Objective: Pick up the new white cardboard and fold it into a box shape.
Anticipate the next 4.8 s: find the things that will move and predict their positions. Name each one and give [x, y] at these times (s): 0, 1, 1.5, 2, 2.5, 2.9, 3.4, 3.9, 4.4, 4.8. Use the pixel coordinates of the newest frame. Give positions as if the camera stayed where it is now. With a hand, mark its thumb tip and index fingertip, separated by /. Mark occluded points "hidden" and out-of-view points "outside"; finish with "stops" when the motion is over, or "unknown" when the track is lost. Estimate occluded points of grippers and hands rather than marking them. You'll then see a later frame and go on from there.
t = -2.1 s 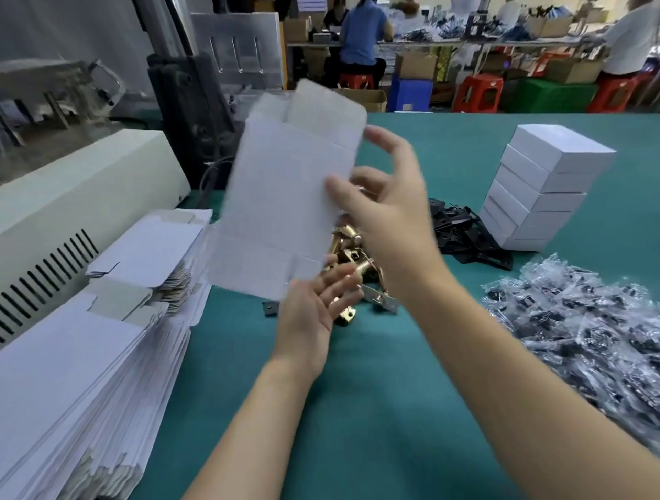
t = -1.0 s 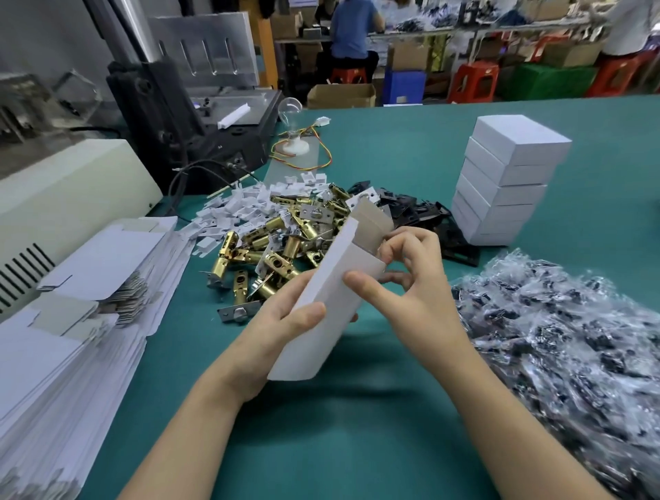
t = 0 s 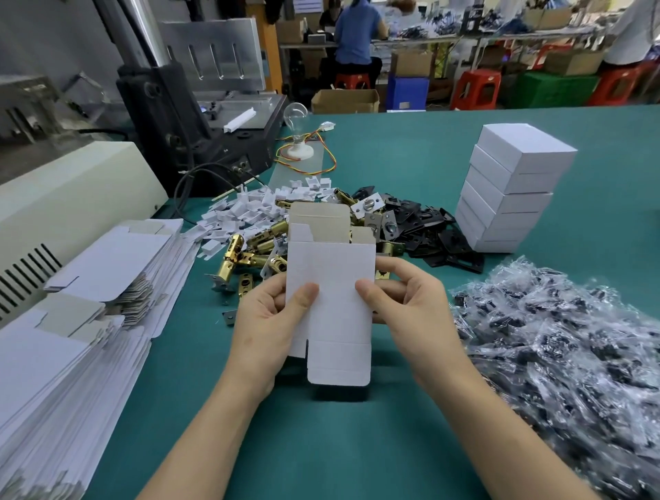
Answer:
white cardboard box: [332, 294] [346, 332] [362, 335] [356, 344] [349, 348] [360, 361] [351, 368] [355, 373] [355, 376] [370, 370]
left hand: [313, 284]/[313, 271] [316, 287]/[320, 266] [322, 285]/[335, 279] [318, 283]/[323, 256] [317, 285]/[321, 268] [322, 278]/[341, 285] [321, 296]/[335, 284] [318, 297]/[325, 292] [320, 297]/[327, 296] [326, 297]/[344, 284]
right hand: [358, 282]/[358, 262] [362, 273]/[353, 265] [366, 270]/[354, 272] [363, 271]/[366, 254] [361, 282]/[359, 274] [353, 289]/[355, 286] [339, 303]/[351, 278] [335, 310]/[347, 282] [332, 318]/[344, 291] [348, 297]/[346, 286]

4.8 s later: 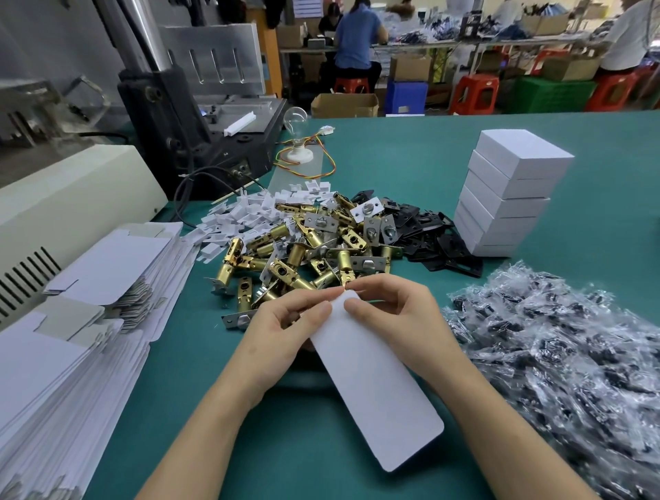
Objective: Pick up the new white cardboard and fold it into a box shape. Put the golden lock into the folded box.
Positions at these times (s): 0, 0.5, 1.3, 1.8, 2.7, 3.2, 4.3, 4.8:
white cardboard box: [369, 374] [374, 371] [316, 305] [344, 326] [341, 329] [335, 318] [341, 317] [347, 316]
golden lock latch: hidden hidden hidden hidden [349, 251] [370, 193] hidden hidden
left hand: [326, 301]/[344, 288] [326, 300]/[342, 296] [299, 295]/[309, 314] [335, 332]/[338, 301] [350, 357]/[354, 327] [349, 344]/[338, 302] [354, 345]/[348, 311] [331, 316]/[334, 312]
right hand: [347, 301]/[345, 290] [357, 291]/[359, 291] [341, 316]/[344, 287] [392, 261]/[366, 279] [374, 250]/[363, 248] [397, 127]/[401, 150] [342, 271]/[351, 245] [339, 315]/[353, 267]

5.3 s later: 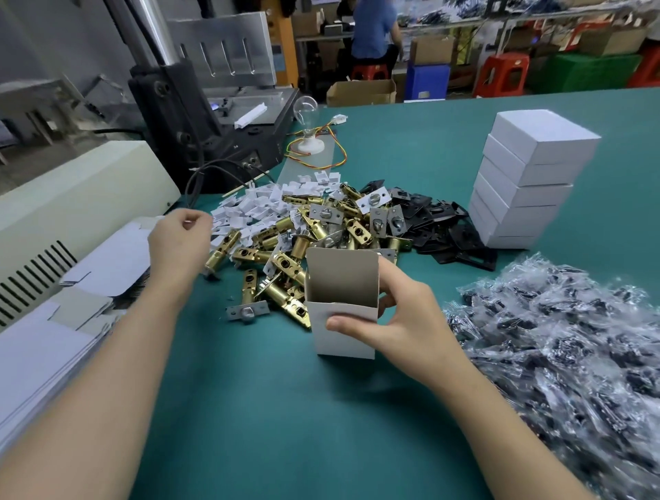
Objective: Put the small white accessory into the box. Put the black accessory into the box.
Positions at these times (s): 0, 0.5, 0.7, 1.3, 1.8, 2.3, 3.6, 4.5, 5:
white cardboard box: [342, 311] [345, 308] [345, 309] [344, 311] [345, 324] [348, 318] stops
small white plastic accessory: hidden hidden hidden [257, 233] [349, 272] [344, 271] [336, 268] [336, 298] [336, 298]
left hand: [202, 217]/[212, 216] [222, 238]/[218, 232] [213, 222]/[206, 214] [256, 226]/[260, 214] [362, 287]/[367, 245] [365, 277]/[341, 266] [331, 253]/[334, 252] [329, 271]/[328, 251] [367, 348]/[359, 309]
right hand: [327, 320]/[347, 284] [329, 315]/[343, 278] [330, 317]/[341, 272] [332, 318]/[342, 277] [335, 326]/[342, 281] [333, 321]/[356, 295] [333, 320]/[349, 287] [336, 317]/[348, 281] [345, 279]/[356, 268]

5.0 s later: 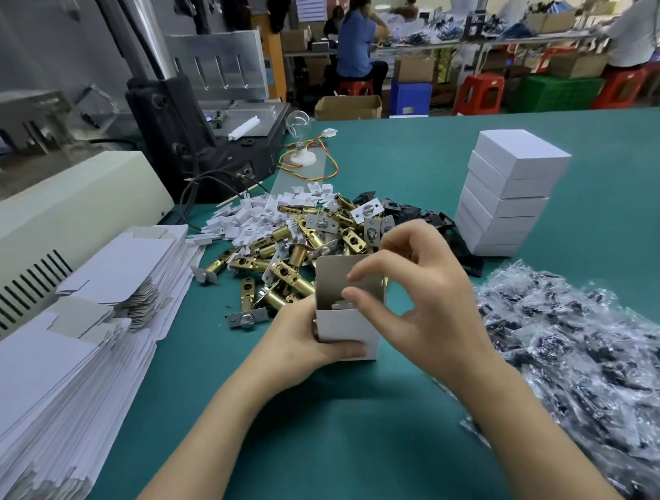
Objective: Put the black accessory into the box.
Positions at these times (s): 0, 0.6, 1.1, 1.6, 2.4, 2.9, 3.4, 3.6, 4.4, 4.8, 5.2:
small white plastic accessory: [340, 305] hidden hidden [355, 291] hidden hidden hidden hidden hidden hidden hidden
black strike plate: hidden hidden hidden hidden hidden hidden hidden hidden [435, 238] [426, 219] [365, 240]
left hand: [367, 350]/[358, 313] [356, 345]/[339, 304] [352, 346]/[347, 304] [355, 346]/[352, 302] [355, 339]/[352, 303] [354, 340]/[352, 305] [354, 339]/[351, 304] stops
right hand: [348, 284]/[358, 273] [365, 288]/[352, 285] [378, 284]/[376, 285] [358, 280]/[361, 285] [426, 261]/[440, 249] [451, 253]/[446, 241] [458, 250]/[453, 242] [446, 248]/[452, 244] [431, 245]/[433, 230] [415, 221]/[411, 208] [373, 229]/[360, 212]

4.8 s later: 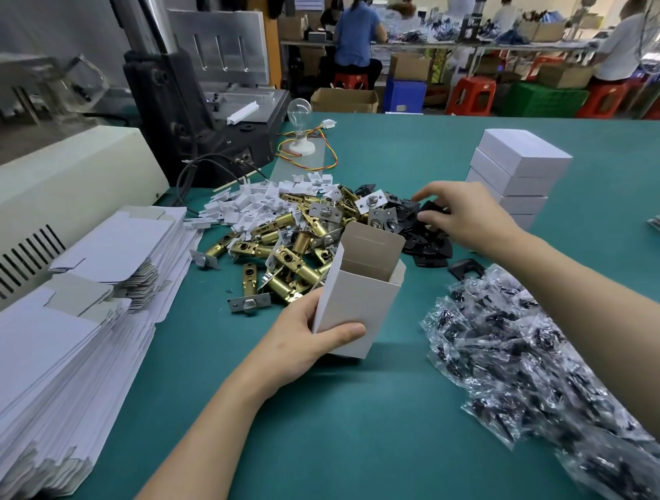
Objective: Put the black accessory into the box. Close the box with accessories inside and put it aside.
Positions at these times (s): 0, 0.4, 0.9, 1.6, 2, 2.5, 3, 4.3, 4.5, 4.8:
white cardboard box: [359, 295] [357, 295] [353, 300] [355, 294] [355, 294] [353, 295] [343, 298] [348, 304] stops
black strike plate: [431, 211] [379, 227] [343, 263] hidden hidden hidden hidden hidden hidden hidden
small clear bag of screws: hidden hidden hidden [438, 319] [436, 306] [358, 243] hidden hidden hidden hidden
left hand: [363, 324]/[356, 289] [366, 320]/[359, 287] [363, 324]/[357, 289] [366, 327]/[359, 286] [365, 325]/[358, 285] [364, 321]/[358, 286] [361, 324]/[356, 293] [316, 274]/[328, 276] [313, 276]/[328, 282] [317, 278]/[325, 243]
right hand: [420, 214]/[416, 201] [387, 217]/[376, 199] [344, 257]/[330, 243] [426, 322]/[416, 315] [417, 285]/[416, 285] [366, 229]/[371, 223] [352, 263]/[337, 271] [379, 265]/[362, 273] [373, 267]/[365, 280] [371, 276]/[374, 252]

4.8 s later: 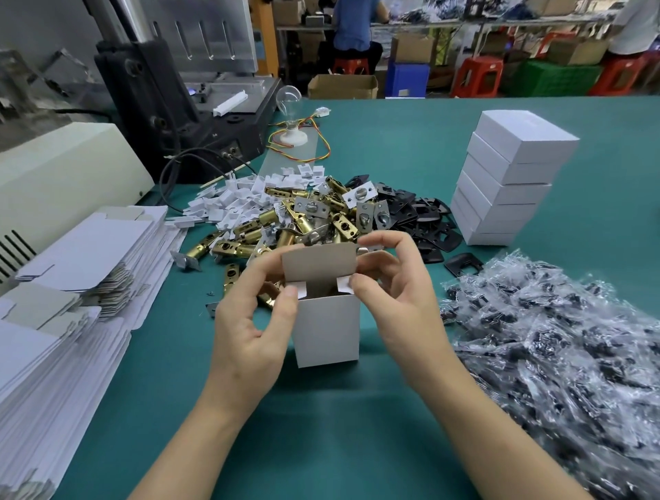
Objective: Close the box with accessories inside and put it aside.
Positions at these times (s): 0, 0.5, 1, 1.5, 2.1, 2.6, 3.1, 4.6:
white cardboard box: [325, 315] [324, 324] [325, 323] [325, 323] [326, 324] [325, 323] [325, 321] [360, 183]
left hand: [290, 284]/[296, 245] [300, 282]/[306, 279] [300, 288]/[307, 278] [301, 288]/[310, 284] [298, 287]/[318, 281] [301, 290]/[320, 285] [305, 297]/[319, 277] [282, 265]/[284, 241]
right hand: [350, 279]/[352, 253] [343, 277]/[332, 282] [342, 282]/[332, 277] [350, 286]/[334, 279] [361, 283]/[340, 275] [360, 292]/[342, 287] [351, 301]/[344, 292] [364, 211]/[386, 165]

